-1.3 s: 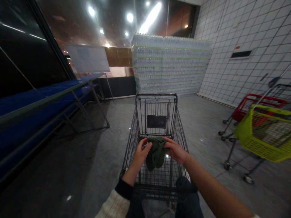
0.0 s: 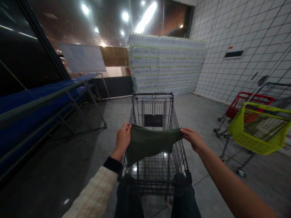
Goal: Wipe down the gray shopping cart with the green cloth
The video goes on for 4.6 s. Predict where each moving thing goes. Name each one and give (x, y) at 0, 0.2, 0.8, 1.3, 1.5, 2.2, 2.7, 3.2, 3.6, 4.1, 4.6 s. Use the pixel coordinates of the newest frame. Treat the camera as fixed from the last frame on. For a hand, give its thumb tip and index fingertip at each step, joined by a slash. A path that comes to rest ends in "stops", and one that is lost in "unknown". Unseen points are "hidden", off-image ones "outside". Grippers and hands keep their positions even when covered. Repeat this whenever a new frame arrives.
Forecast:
green cloth: (152, 142) (157, 134) (159, 120) (157, 124) (157, 124) (158, 127) (159, 151) (161, 124) (161, 129) (158, 140) (158, 140)
left hand: (131, 126)/(132, 127) (135, 118)/(133, 118) (133, 117)/(132, 115) (129, 118)/(129, 115) (127, 118)/(128, 118) (130, 121)/(130, 119) (142, 146)/(141, 143) (129, 129)/(129, 127) (129, 127)/(129, 126) (136, 133)/(135, 132) (154, 130)/(153, 129)
right hand: (179, 130)/(180, 131) (179, 118)/(180, 117) (183, 114)/(184, 116) (188, 117)/(189, 118) (188, 117)/(190, 120) (185, 120)/(187, 115) (175, 142)/(175, 140) (196, 121)/(194, 121) (193, 124)/(191, 123) (184, 134)/(183, 135) (163, 142)/(162, 140)

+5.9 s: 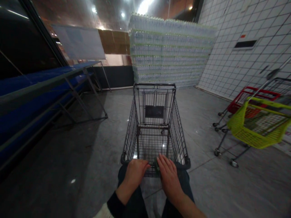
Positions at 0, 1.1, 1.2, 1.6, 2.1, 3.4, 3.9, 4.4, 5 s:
green cloth: (157, 165) (152, 151) (155, 146) (165, 134) (166, 142) (160, 141) (184, 139) (160, 141) (150, 143)
gray shopping cart: (155, 132) (155, 131) (154, 132) (154, 130) (163, 134) (181, 135) stops
left hand: (150, 166)/(149, 169) (140, 148)/(139, 152) (135, 147)/(134, 152) (127, 136)/(124, 141) (145, 152)/(150, 151) (140, 138)/(141, 144) (141, 138)/(141, 144) (140, 140)/(142, 144) (141, 141)/(142, 144)
right hand: (165, 175)/(157, 160) (156, 148)/(156, 148) (160, 141)/(159, 141) (169, 135)/(166, 133) (168, 146)/(165, 139) (161, 149)/(155, 138) (183, 148)/(182, 135) (165, 153)/(158, 142) (148, 153)/(143, 144)

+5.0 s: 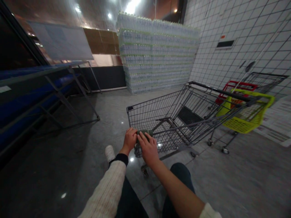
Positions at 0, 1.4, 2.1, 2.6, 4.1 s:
green cloth: (145, 134) (145, 135) (146, 133) (177, 126) (165, 126)
right hand: (143, 144)/(138, 136) (147, 145)/(140, 135) (150, 144)/(143, 133) (177, 136)/(173, 122) (164, 136)/(161, 125)

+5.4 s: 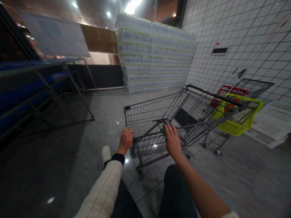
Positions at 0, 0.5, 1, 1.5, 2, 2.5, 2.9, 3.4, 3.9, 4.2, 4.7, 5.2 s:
green cloth: (167, 128) (139, 135) (155, 131) (168, 128) (140, 136) (160, 131) (159, 129) (138, 135) (165, 128) (138, 135) (161, 129) (161, 129)
right hand: (169, 138)/(164, 125) (142, 145)/(136, 134) (155, 140)/(151, 128) (170, 136)/(165, 124) (143, 144)/(136, 134) (158, 140)/(154, 128) (161, 139)/(155, 128) (137, 144)/(133, 133) (165, 137)/(162, 126) (138, 146)/(132, 135) (159, 140)/(156, 127) (163, 140)/(157, 127)

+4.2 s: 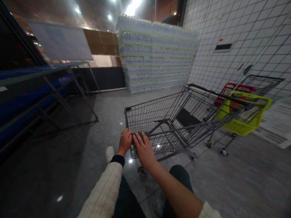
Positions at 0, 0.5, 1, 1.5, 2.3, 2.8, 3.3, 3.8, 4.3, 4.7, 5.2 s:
green cloth: (140, 136) (163, 130) (164, 130) (140, 136) (141, 136) (151, 134) (168, 129) (140, 136) (166, 128) (143, 135) (154, 149)
left hand: (131, 135)/(133, 138) (131, 134)/(132, 138) (130, 134)/(132, 138) (131, 135)/(133, 138) (131, 135)/(133, 138) (131, 134)/(133, 138) (131, 134)/(132, 137) (130, 134)/(132, 137) (130, 133)/(131, 136) (125, 137)/(126, 134) (149, 161)/(150, 159)
right hand: (141, 147)/(134, 136) (161, 141)/(158, 128) (165, 141)/(160, 128) (142, 147)/(134, 136) (144, 146)/(137, 135) (151, 143)/(145, 131) (169, 138)/(165, 125) (143, 146)/(136, 135) (166, 138)/(162, 126) (146, 141)/(143, 129) (153, 154)/(151, 145)

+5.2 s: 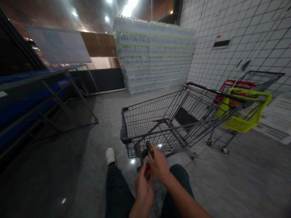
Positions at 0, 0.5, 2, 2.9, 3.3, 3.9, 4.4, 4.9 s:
green cloth: (150, 149) (140, 148) (127, 136) (127, 135) (158, 129) (144, 131) (126, 136) (160, 129)
left hand: (145, 161)/(146, 159) (143, 152)/(138, 144) (130, 148)/(132, 135) (133, 144)/(133, 132) (159, 141)/(166, 132) (148, 141)/(151, 129) (130, 146)/(133, 134) (160, 139)/(166, 131)
right hand: (149, 155)/(147, 146) (167, 138)/(163, 135) (171, 123)/(173, 129) (169, 122)/(171, 129) stops

